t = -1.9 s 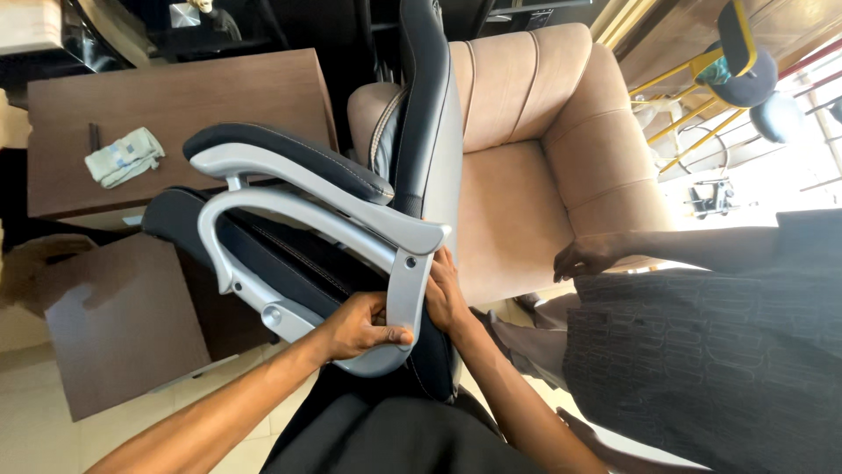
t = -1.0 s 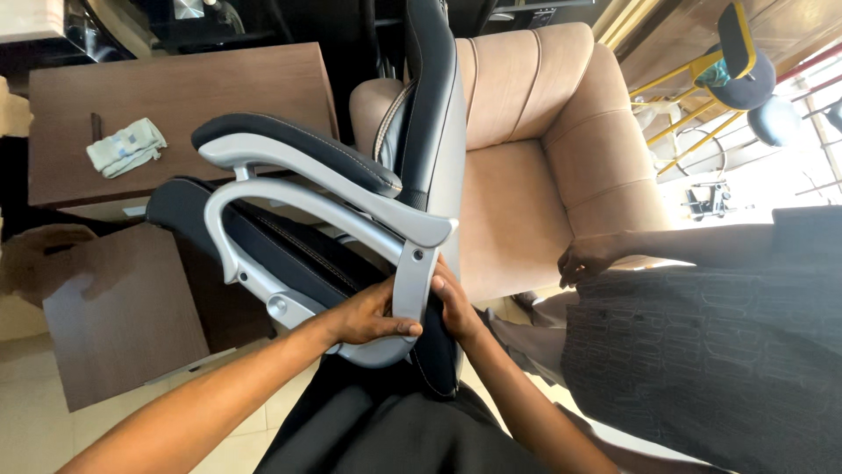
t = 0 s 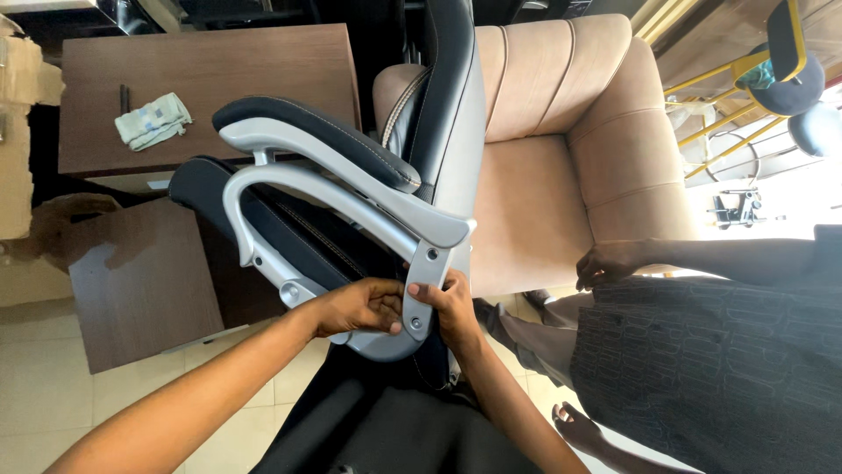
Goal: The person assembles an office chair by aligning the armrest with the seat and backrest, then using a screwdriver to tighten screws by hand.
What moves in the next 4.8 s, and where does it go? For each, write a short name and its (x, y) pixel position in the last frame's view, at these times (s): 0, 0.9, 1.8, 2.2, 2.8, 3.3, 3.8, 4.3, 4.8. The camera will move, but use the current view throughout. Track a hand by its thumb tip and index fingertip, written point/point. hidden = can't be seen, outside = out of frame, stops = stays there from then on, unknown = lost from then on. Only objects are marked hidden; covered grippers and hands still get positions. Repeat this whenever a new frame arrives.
black office chair with silver armrests: (372, 220) (367, 224) (368, 219) (364, 214) (376, 210) (374, 200) (368, 202) (395, 205) (380, 202)
left hand: (405, 333)/(422, 303) (416, 337)/(428, 309) (399, 329)/(385, 310) (252, 286)/(256, 288) (298, 306)/(282, 284) (296, 344)/(283, 290) (293, 366)/(294, 311) (304, 363)/(304, 296) (351, 337)/(361, 311)
right hand: (414, 288)/(408, 268) (431, 282)/(406, 266) (413, 295)/(407, 270) (418, 293)/(410, 267) (436, 293)/(428, 270) (440, 291)/(432, 269) (440, 286)/(432, 264) (467, 294)/(445, 266) (438, 292)/(431, 269)

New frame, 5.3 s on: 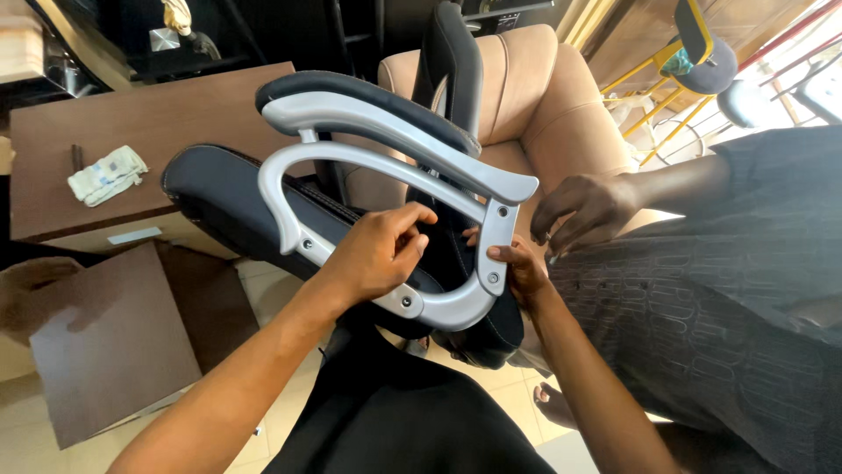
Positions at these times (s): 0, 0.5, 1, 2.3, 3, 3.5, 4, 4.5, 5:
black office chair with silver armrests: (424, 183) (411, 170) (403, 164) (421, 155) (411, 191) (426, 204) (370, 130) (287, 159) (361, 174)
green and yellow screwdriver: hidden hidden hidden hidden hidden hidden hidden (11, 238) (207, 280)
left hand: (424, 242)/(431, 221) (305, 236)/(303, 211) (157, 317)/(115, 290) outside unknown
right hand: (492, 254)/(472, 237) (504, 250)/(490, 233) (492, 237)/(480, 207) (468, 217)/(463, 199) (429, 174)/(443, 169) (426, 169)/(445, 169) (435, 165)/(447, 163) (368, 209)/(358, 196) (435, 244)/(418, 226)

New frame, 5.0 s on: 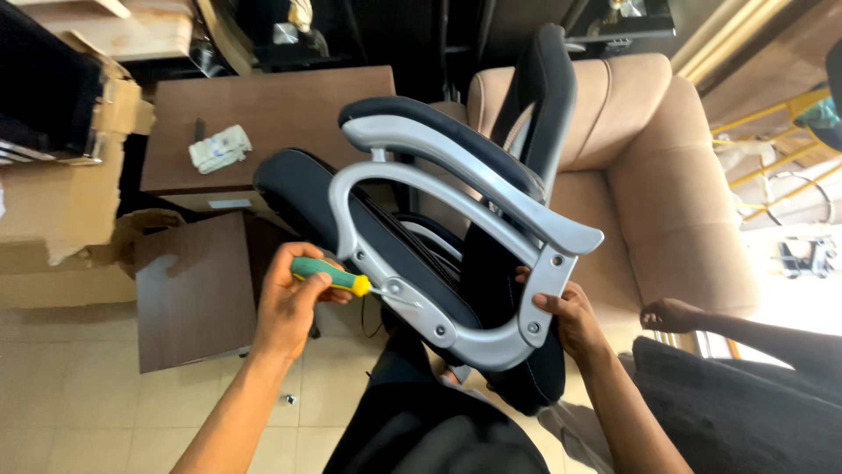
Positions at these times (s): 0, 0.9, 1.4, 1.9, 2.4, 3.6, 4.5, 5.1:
black office chair with silver armrests: (480, 217) (531, 261) (533, 259) (536, 262) (532, 266) (522, 266) (530, 263) (524, 257)
green and yellow screwdriver: (339, 278) (464, 373) (509, 403) (516, 394) (522, 385) (484, 386) (496, 377) (517, 394)
left hand: (328, 277)/(323, 259) (461, 377)/(455, 357) (501, 413)/(516, 398) (512, 409)/(508, 392) (501, 413)/(525, 383) (463, 411)/(462, 400) (502, 390)/(491, 374) (530, 398)/(516, 358)
right hand: (538, 300)/(521, 278) (590, 346)/(570, 322) (591, 349)/(571, 322) (595, 348)/(574, 321) (591, 350)/(571, 326) (585, 350)/(566, 331) (594, 351)/(573, 331) (593, 347)/(574, 321)

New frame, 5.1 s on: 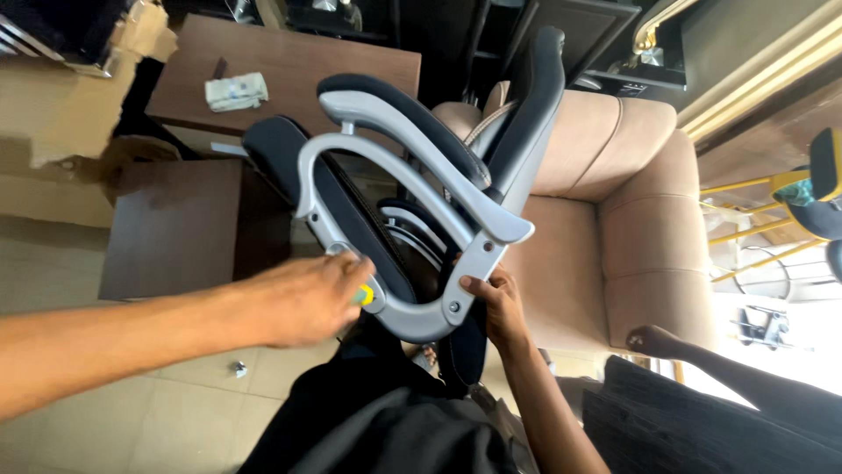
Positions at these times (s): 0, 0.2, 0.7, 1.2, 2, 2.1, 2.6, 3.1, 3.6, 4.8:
black office chair with silver armrests: (428, 194) (426, 195) (430, 193) (432, 194) (432, 192) (432, 191) (437, 188) (445, 191) (440, 189) (436, 190)
left hand: (371, 299)/(370, 265) (365, 301)/(374, 279) (362, 300)/(352, 278) (366, 288)/(367, 272) (370, 294)/(363, 286) (363, 293)/(367, 282) (356, 280)/(360, 263) (366, 286)/(373, 278) (370, 280)/(384, 267) (366, 279)/(382, 267)

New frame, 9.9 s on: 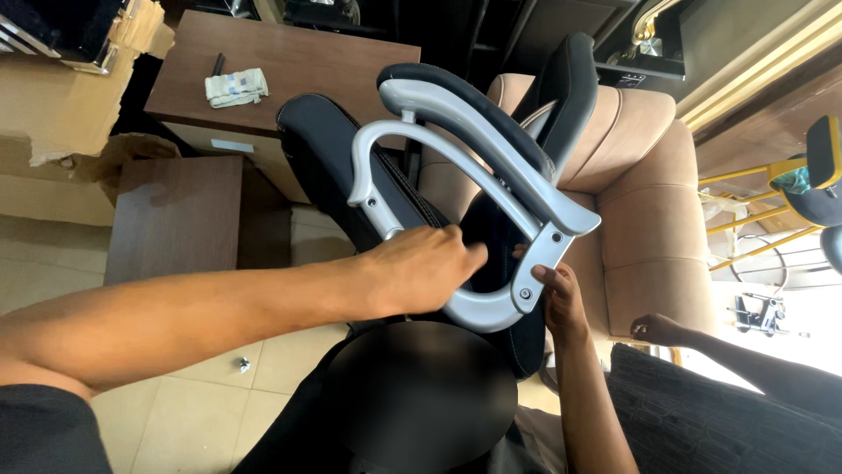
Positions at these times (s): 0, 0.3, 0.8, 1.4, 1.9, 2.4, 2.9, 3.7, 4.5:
green and yellow screwdriver: hidden hidden hidden hidden hidden hidden hidden (344, 160) (370, 170)
left hand: (452, 276)/(466, 262) (445, 281)/(461, 268) (451, 275)/(464, 260) (447, 274)/(464, 252) (455, 278)/(471, 252) (458, 266)/(475, 245) (464, 263)/(459, 245) (356, 152)/(340, 145) (383, 153)/(363, 139)

